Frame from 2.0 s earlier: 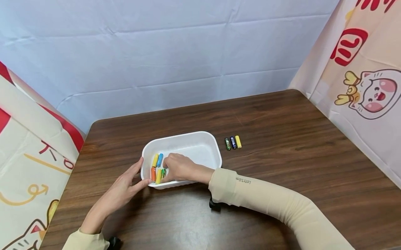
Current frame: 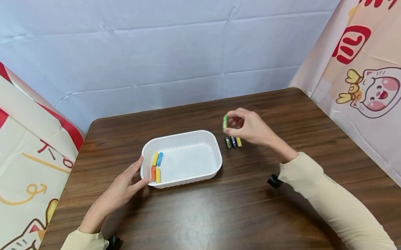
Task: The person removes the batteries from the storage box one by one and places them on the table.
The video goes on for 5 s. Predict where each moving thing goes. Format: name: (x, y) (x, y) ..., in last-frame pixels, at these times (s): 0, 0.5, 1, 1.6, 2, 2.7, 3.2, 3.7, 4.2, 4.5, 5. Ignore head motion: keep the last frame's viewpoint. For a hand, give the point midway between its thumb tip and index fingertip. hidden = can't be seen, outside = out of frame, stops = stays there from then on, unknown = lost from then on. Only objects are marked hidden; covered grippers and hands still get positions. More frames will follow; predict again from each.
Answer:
green and yellow battery: (225, 123) (247, 136) (245, 139) (243, 140) stops
right hand: (229, 127) (252, 138) (250, 139) (250, 140) (249, 140) (226, 130) (187, 140) (169, 150) (165, 155) (165, 158) (165, 161)

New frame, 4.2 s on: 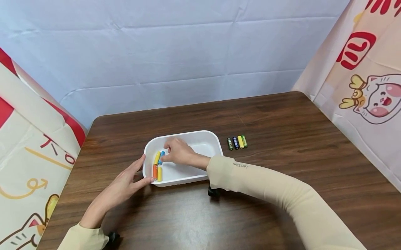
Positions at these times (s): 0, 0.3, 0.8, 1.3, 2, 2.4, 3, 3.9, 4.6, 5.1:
light blue battery: (162, 158) (162, 157) (161, 158) (161, 158) (163, 157) (165, 154) (185, 148) (241, 130) (252, 139) (250, 141)
right hand: (167, 154) (167, 157) (167, 160) (167, 161) (171, 163) (173, 160) (190, 151) (246, 133) (256, 140) (255, 141)

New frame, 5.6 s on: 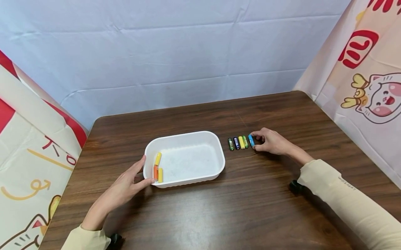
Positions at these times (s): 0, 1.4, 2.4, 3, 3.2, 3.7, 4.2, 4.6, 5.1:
right hand: (256, 141) (253, 135) (179, 155) (167, 169) (166, 172) (165, 174) (167, 177) stops

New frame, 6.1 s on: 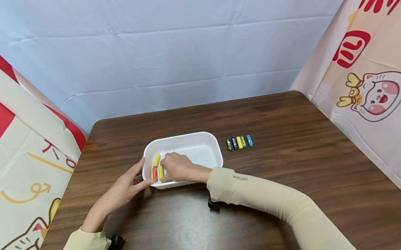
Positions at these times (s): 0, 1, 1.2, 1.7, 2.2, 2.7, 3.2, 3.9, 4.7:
yellow battery: (161, 172) (211, 127) (225, 122) (257, 130) (257, 138) stops
right hand: (169, 177) (217, 131) (233, 126) (262, 131) (262, 138) (260, 139) (261, 139) (257, 137) (187, 144)

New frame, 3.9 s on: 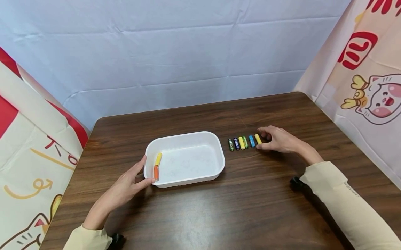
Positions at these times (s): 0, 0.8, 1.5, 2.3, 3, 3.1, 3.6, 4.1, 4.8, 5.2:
right hand: (260, 138) (189, 144) (168, 155) (168, 164) (166, 164) (167, 164) (166, 164) (164, 165) (166, 163) (172, 159)

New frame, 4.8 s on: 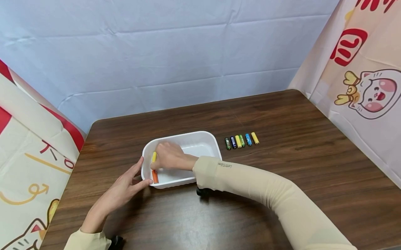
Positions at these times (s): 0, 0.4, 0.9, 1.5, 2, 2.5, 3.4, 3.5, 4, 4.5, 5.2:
yellow battery: (154, 158) (160, 153) (186, 143) (240, 125) (262, 132) (260, 136) stops
right hand: (164, 164) (169, 159) (191, 147) (245, 129) (266, 134) (264, 136) (264, 137) (264, 137) (265, 137) (252, 129) (187, 157)

